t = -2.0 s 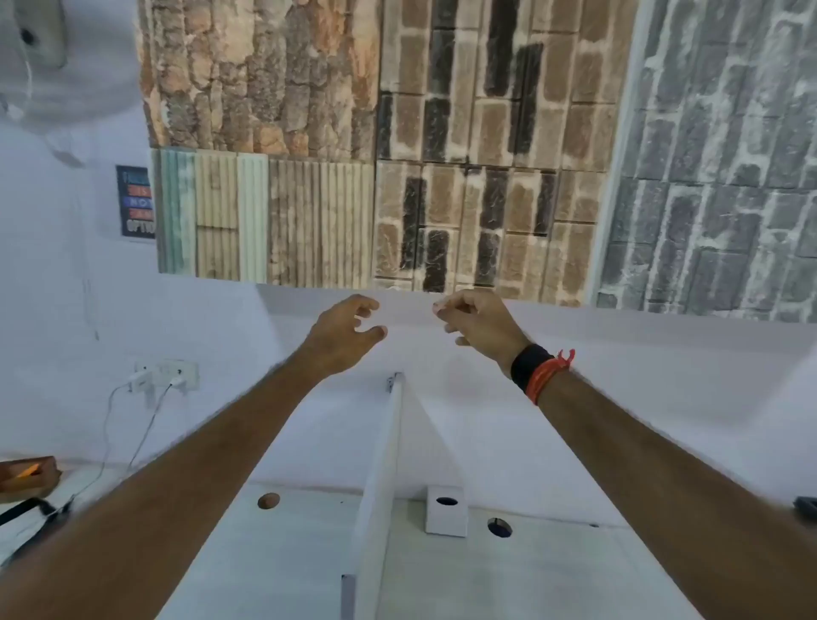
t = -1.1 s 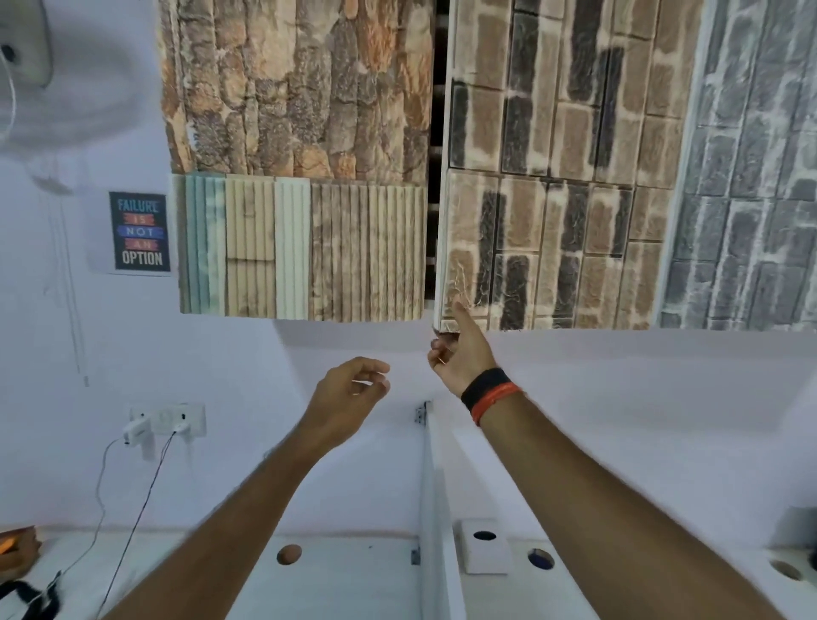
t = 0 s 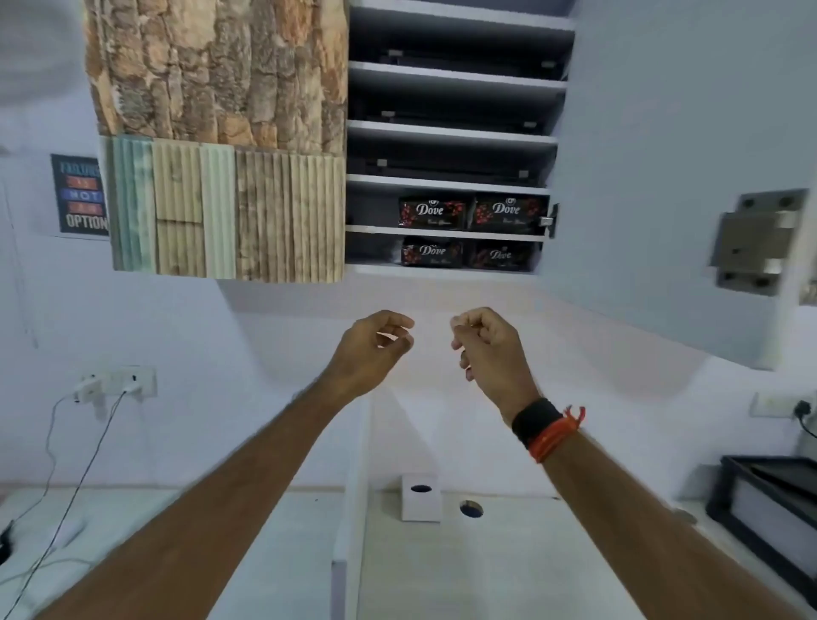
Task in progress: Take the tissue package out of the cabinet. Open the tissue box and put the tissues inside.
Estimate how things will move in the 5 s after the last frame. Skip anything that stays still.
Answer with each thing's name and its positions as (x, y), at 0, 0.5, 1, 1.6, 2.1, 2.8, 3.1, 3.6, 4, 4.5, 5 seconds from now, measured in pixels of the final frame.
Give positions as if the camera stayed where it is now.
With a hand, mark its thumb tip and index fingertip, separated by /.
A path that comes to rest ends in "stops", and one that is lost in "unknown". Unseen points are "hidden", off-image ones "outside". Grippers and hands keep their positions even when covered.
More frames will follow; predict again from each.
black and clear Dove plastic package: (431, 253) (431, 253) (420, 254) (419, 289) (436, 393) (463, 472) (449, 506) outside outside outside outside
stack of white tissues: hidden hidden hidden (429, 272) (444, 385) (477, 467) (519, 470) (484, 549) outside stops
left hand: (408, 334)/(412, 324) (388, 310)/(392, 304) (387, 309)/(391, 304) (405, 298)/(421, 303) (424, 394)/(425, 393) (453, 463)/(448, 464) (428, 506)/(426, 505) (428, 609)/(424, 615) outside (423, 574)/(422, 576) (394, 539)/(397, 540)
right hand: (458, 321)/(454, 334) (457, 265)/(441, 247) (436, 258)/(431, 255) (411, 310)/(415, 316) (486, 363)/(475, 359) (480, 461)/(480, 461) (522, 459)/(520, 460) (490, 536)/(484, 542) outside (460, 572)/(475, 565) (407, 491)/(421, 480)

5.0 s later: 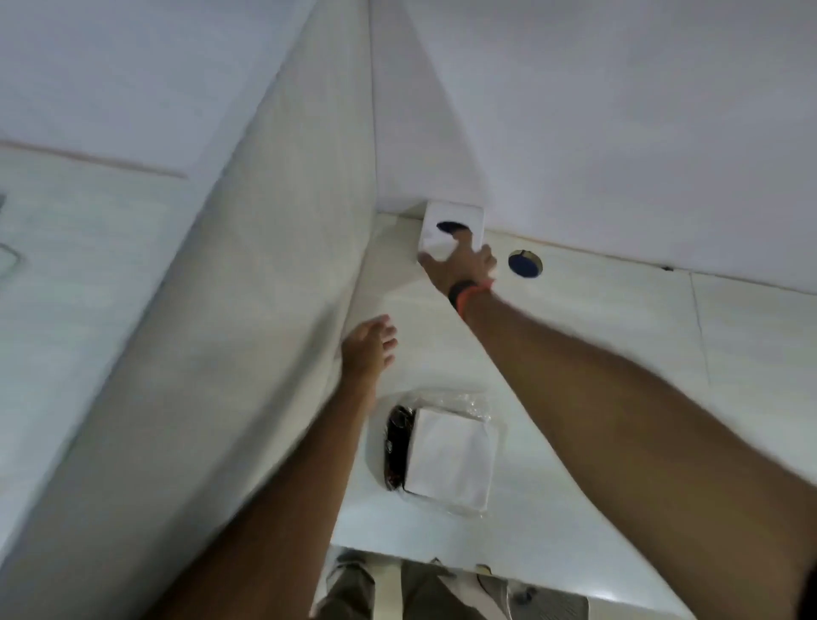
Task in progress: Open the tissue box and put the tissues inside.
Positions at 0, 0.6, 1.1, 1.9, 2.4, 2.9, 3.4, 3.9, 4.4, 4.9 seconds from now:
stack of white tissues: (449, 458) (449, 458) (449, 458) (449, 458) (449, 458) (449, 458) (456, 455) (502, 406) (515, 337) (511, 336)
white tissue box with oval slot: (452, 231) (456, 241) (459, 289) (482, 305) (486, 319) (517, 335) stops
gray square tissue box base: hidden hidden (431, 291) (424, 305) (403, 329) (400, 334) stops
left hand: (382, 323)/(390, 319) (397, 318)/(402, 323) (439, 304)/(439, 315) (419, 305)/(432, 319) (380, 335)/(398, 336) (377, 356)/(374, 359) (448, 453)/(429, 437) (491, 400)/(487, 377) (487, 326)/(482, 336) (482, 325)/(477, 289)
right hand: (419, 250)/(449, 230) (419, 266)/(453, 250) (460, 283)/(450, 304) (486, 304)/(491, 320) (505, 343)/(497, 342) (529, 378)/(539, 389) (472, 444)/(492, 459) (539, 393)/(523, 401) (551, 330)/(552, 355) (540, 331)/(542, 352)

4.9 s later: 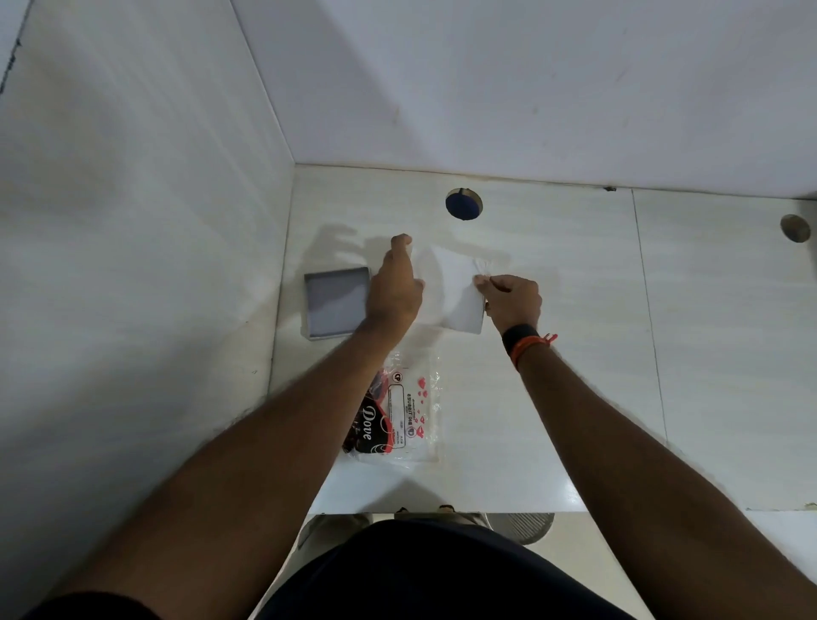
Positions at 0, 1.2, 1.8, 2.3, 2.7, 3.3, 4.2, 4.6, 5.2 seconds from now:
stack of white tissues: (449, 289) (435, 300) (435, 303) (439, 303) (434, 304) (436, 300) (432, 301) (427, 300) hidden
gray square tissue box base: (337, 302) (337, 302) (337, 302) (337, 302) (337, 302) (337, 302) (337, 302) (338, 289) (433, 287)
left hand: (418, 283)/(408, 244) (396, 272)/(394, 245) (415, 351)/(406, 260) (414, 316)/(414, 260) (408, 329)/(410, 275) (409, 323)/(411, 277) (405, 306)/(398, 278) (343, 326)/(348, 322) (391, 280)/(396, 298)
right hand: (478, 279)/(483, 299) (471, 277)/(466, 277) (451, 294)/(468, 265) (456, 299)/(472, 253) (457, 321)/(445, 279) (466, 318)/(451, 288) (456, 323)/(443, 275) (428, 303)/(427, 298) (472, 283)/(473, 276)

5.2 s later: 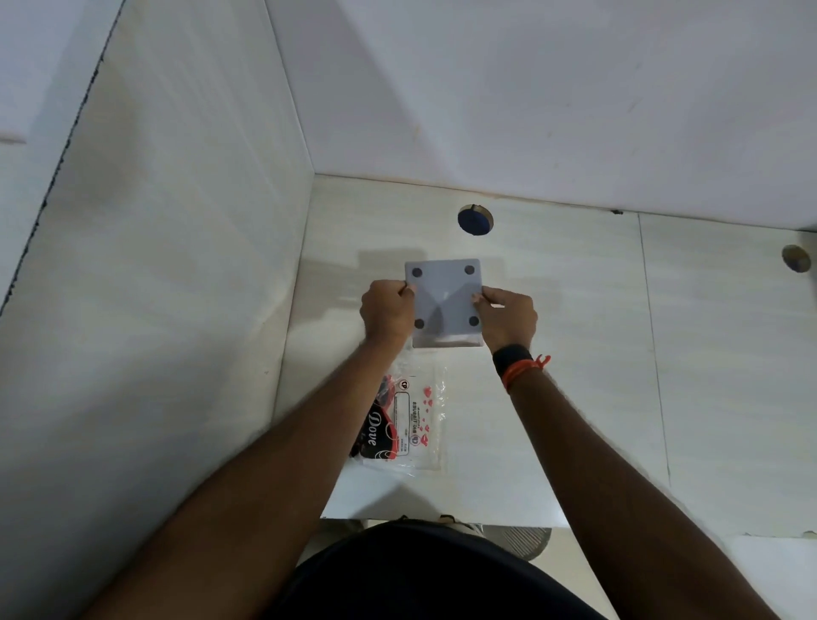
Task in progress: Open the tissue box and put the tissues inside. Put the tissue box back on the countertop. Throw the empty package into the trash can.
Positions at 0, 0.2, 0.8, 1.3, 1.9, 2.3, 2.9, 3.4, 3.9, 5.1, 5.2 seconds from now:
black and clear Dove plastic package: (397, 415) (397, 415) (397, 415) (397, 415) (397, 415) (397, 415) (397, 415) (394, 416) (394, 414) (414, 548) (416, 555)
white tissue box with oval slot: (447, 340) (447, 340) (447, 320) (447, 309) (403, 276) (394, 244) (406, 197) stops
gray square tissue box base: (444, 298) (447, 306) (450, 314) (447, 309) hidden hidden hidden hidden hidden hidden hidden
left hand: (404, 289)/(408, 307) (412, 294)/(414, 306) (421, 302)/(410, 301) (413, 305)/(411, 295) (387, 287)/(386, 287) (374, 261)/(359, 247) (376, 319)/(362, 306) (364, 400)/(348, 380) (359, 405)/(364, 384) (407, 540)/(417, 519) (408, 545)/(417, 511)
right hand: (483, 296)/(483, 290) (480, 307)/(479, 305) (481, 316)/(483, 314) (459, 312)/(465, 313) (456, 300)/(453, 284) (416, 263)/(420, 269) (426, 201)/(428, 213) (431, 329)/(443, 325) (389, 469)/(439, 370) (424, 539)/(417, 536) (420, 552)/(412, 545)

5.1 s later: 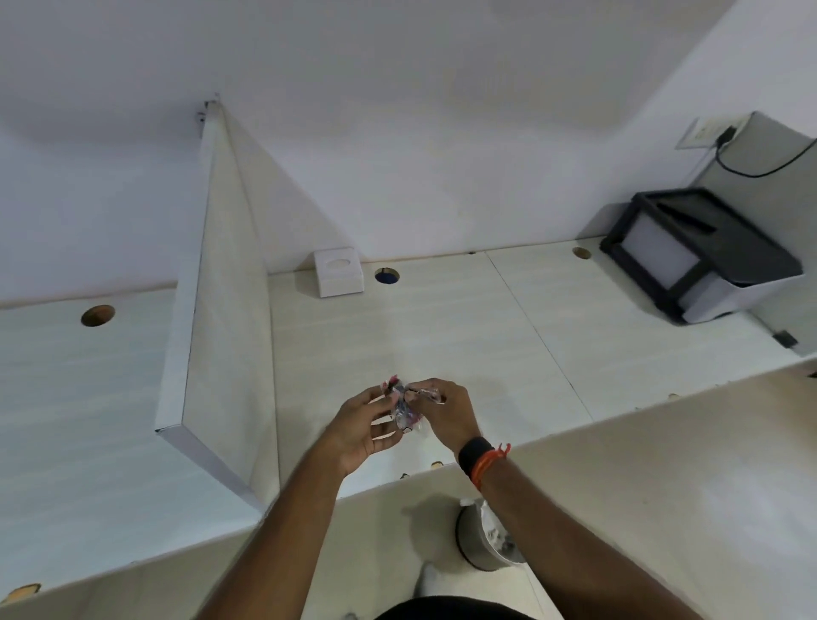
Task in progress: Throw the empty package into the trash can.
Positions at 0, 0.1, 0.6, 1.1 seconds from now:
black and clear Dove plastic package: (406, 404) (409, 410) (461, 476) (532, 542)
left hand: (399, 396)/(403, 392) (402, 406)/(402, 393) (446, 465)/(451, 465) (484, 555)/(489, 554)
right hand: (410, 396)/(405, 395) (410, 404)/(404, 402) (465, 482)/(462, 478) (530, 544)/(541, 550)

